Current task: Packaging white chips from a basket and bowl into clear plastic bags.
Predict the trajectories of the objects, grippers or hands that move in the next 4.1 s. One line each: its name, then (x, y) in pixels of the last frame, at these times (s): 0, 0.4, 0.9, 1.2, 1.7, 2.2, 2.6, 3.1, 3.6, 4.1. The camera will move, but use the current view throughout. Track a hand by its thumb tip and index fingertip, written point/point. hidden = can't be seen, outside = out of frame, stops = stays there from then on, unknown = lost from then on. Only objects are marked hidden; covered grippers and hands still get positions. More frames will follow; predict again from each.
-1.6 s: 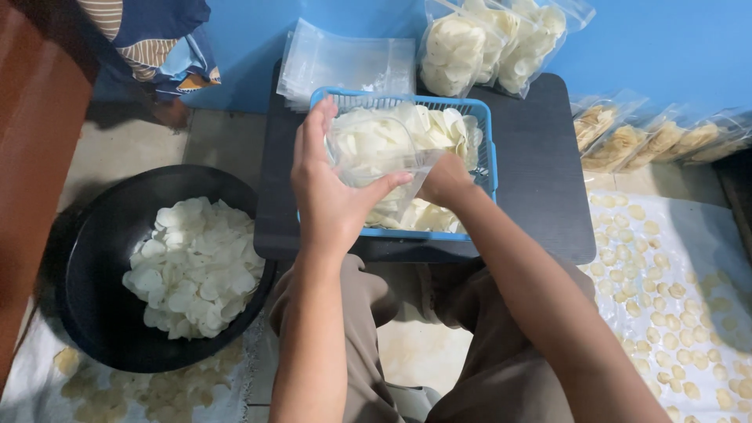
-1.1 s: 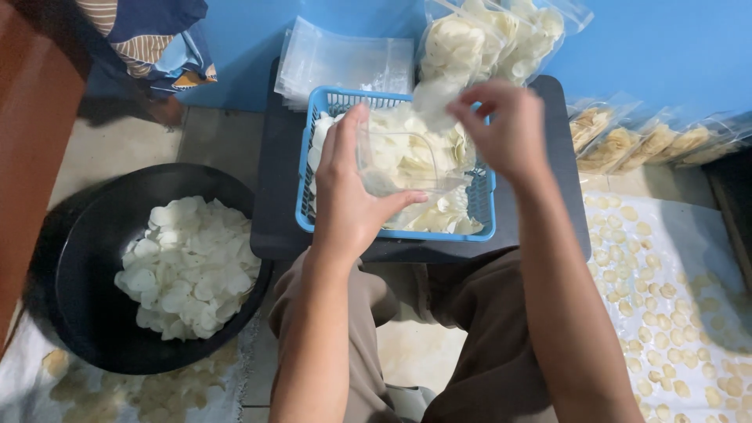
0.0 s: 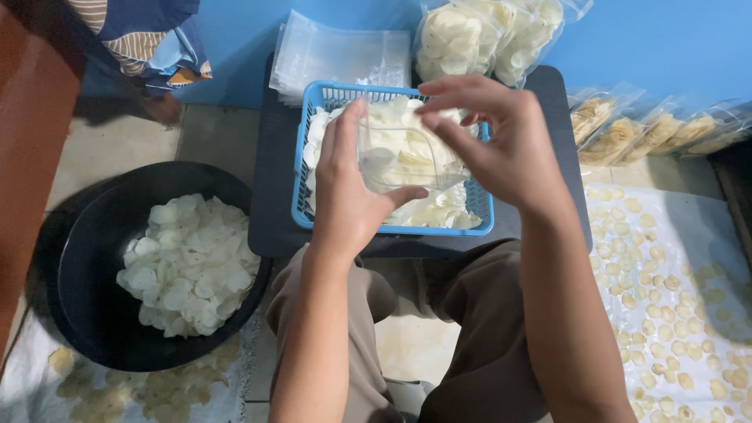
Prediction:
clear zip bag of white chips: (403, 153) (380, 138) (416, 94) (422, 99) (454, 98) (474, 95) (469, 104) (412, 111) (395, 111) (407, 101)
left hand: (430, 194)/(366, 102) (403, 160)/(312, 79) (378, 134)/(350, 122) (378, 124)/(374, 115) (430, 172)/(401, 95) (463, 198)/(419, 114) (479, 200)/(431, 122) (442, 197)/(422, 121) (438, 194)/(404, 137) (356, 137)/(366, 112)
right hand: (424, 125)/(420, 114) (412, 186)/(394, 118) (428, 133)/(427, 113) (426, 127)/(429, 139) (474, 99)/(477, 97) (508, 76)/(512, 80) (484, 103)/(509, 86) (478, 141)/(493, 111) (475, 145)/(441, 118) (458, 114)/(432, 80)

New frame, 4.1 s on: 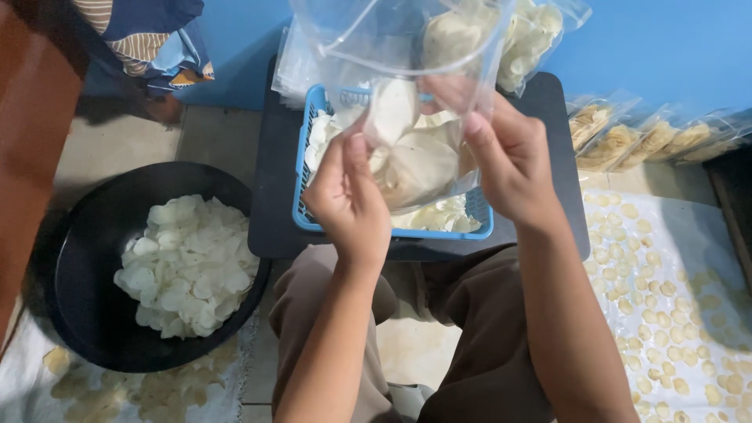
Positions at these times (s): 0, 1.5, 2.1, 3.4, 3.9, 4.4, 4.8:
clear zip bag of white chips: (411, 106) (445, 102) (411, 128) (408, 171) (405, 168) (398, 169) (386, 163)
left hand: (360, 140)/(370, 116) (377, 138)/(388, 121) (371, 140)/(378, 125) (384, 133)/(396, 128) (378, 132)/(390, 115) (369, 138)/(373, 114) (346, 137)/(354, 107)
right hand: (461, 120)/(435, 86) (524, 96)/(479, 57) (455, 163)/(442, 116) (436, 196)/(438, 179) (428, 178)/(432, 178) (507, 83)/(510, 73) (399, 134)/(387, 124)

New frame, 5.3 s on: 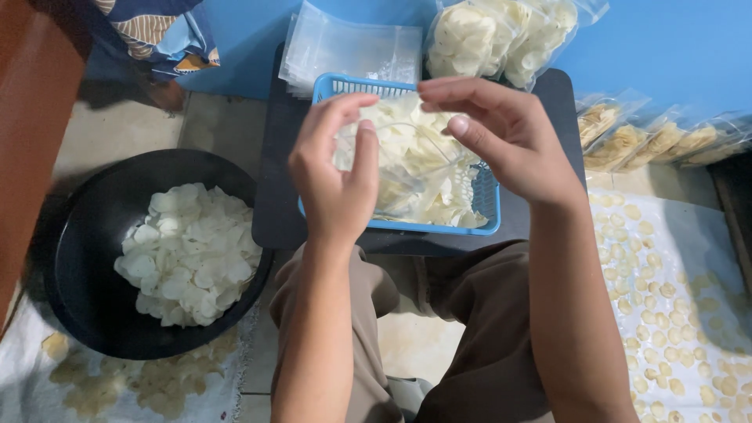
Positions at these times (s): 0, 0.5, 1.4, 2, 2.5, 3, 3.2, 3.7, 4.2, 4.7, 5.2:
clear zip bag of white chips: (403, 156) (370, 135) (426, 114) (421, 125) (420, 129) (466, 135) (431, 130) (421, 167) (445, 180) (448, 176) (450, 173)
left hand: (368, 132)/(376, 101) (326, 115)/(301, 81) (446, 198)/(449, 138) (445, 201)/(449, 154) (444, 206)/(445, 144) (456, 205)/(422, 103) (442, 174)/(370, 72) (377, 140)/(403, 139) (405, 166)/(442, 131) (424, 175)/(441, 129) (430, 176)/(445, 124)
right hand: (451, 127)/(430, 99) (397, 154)/(404, 143) (487, 119)/(481, 110) (486, 129)/(499, 114) (490, 136)/(505, 135) (490, 173)/(506, 70) (460, 123)/(499, 78) (475, 161)/(463, 150) (459, 148)/(459, 148) (536, 91)/(538, 72) (464, 147)/(451, 136)

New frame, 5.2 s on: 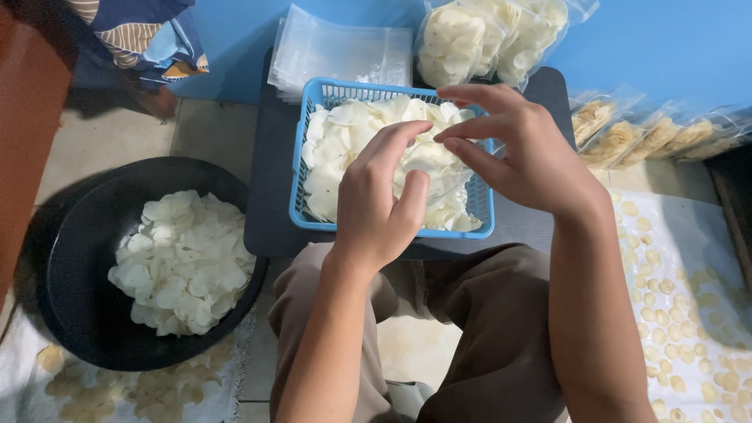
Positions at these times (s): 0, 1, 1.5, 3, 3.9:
left hand: (417, 177)/(431, 126) (401, 155)/(415, 118) (412, 166)/(419, 122) (417, 167)/(431, 129) (418, 165)/(431, 131)
right hand: (451, 147)/(438, 137) (456, 179)/(458, 182) (514, 88)/(512, 75) (439, 168)/(452, 168) (448, 133)/(452, 125)

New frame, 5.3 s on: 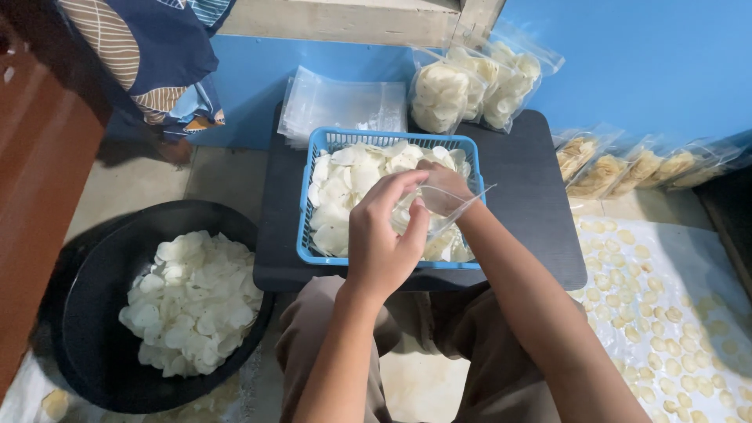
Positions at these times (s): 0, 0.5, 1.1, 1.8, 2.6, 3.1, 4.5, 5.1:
clear zip bag of white chips: (432, 209) (442, 205) (436, 207) (414, 193) (431, 178) (434, 179) (433, 159) (431, 155)
left hand: (414, 201)/(430, 173) (422, 199)/(436, 173) (417, 198)/(425, 170) (361, 208)/(375, 198) (390, 184)/(389, 180) (437, 204)/(414, 175) (439, 242)/(377, 162) (452, 222)/(419, 182)
right hand: (419, 194)/(416, 184) (426, 171)/(428, 162) (444, 180)/(436, 174) (453, 190)/(455, 179) (453, 216)/(452, 129) (473, 157)/(445, 143) (437, 221)/(442, 185) (470, 165)/(455, 174)

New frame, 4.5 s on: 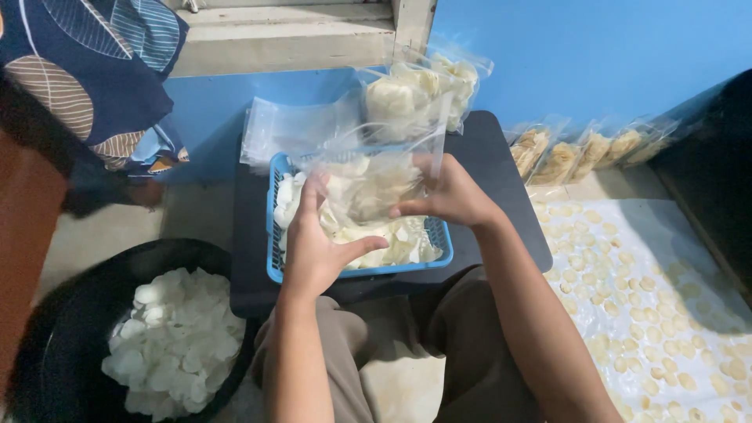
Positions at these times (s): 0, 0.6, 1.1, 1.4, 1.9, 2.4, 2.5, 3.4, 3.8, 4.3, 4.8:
clear zip bag of white chips: (378, 167) (374, 164) (380, 153) (379, 164) (369, 179) (370, 198) (369, 193) (350, 221) (340, 212) (341, 217) (331, 235)
white chip: hidden hidden hidden hidden hidden hidden hidden hidden hidden (381, 146) (343, 215)
left hand: (391, 244)/(326, 176) (396, 223)/(367, 190) (398, 223)/(352, 159) (405, 247)/(376, 180) (385, 233)/(363, 210) (388, 250)/(367, 199) (378, 244)/(364, 216) (324, 199)/(326, 196) (320, 203)/(327, 202) (318, 209)/(334, 194) (313, 220)/(325, 184)
right hand: (391, 225)/(392, 190) (413, 169)/(400, 178) (431, 151)/(408, 122) (409, 163)/(401, 165) (389, 195)/(378, 179) (391, 210)/(389, 198) (395, 209)/(395, 197) (398, 174)/(379, 152) (372, 193)/(368, 172) (391, 142)/(389, 129) (363, 207)/(341, 200)

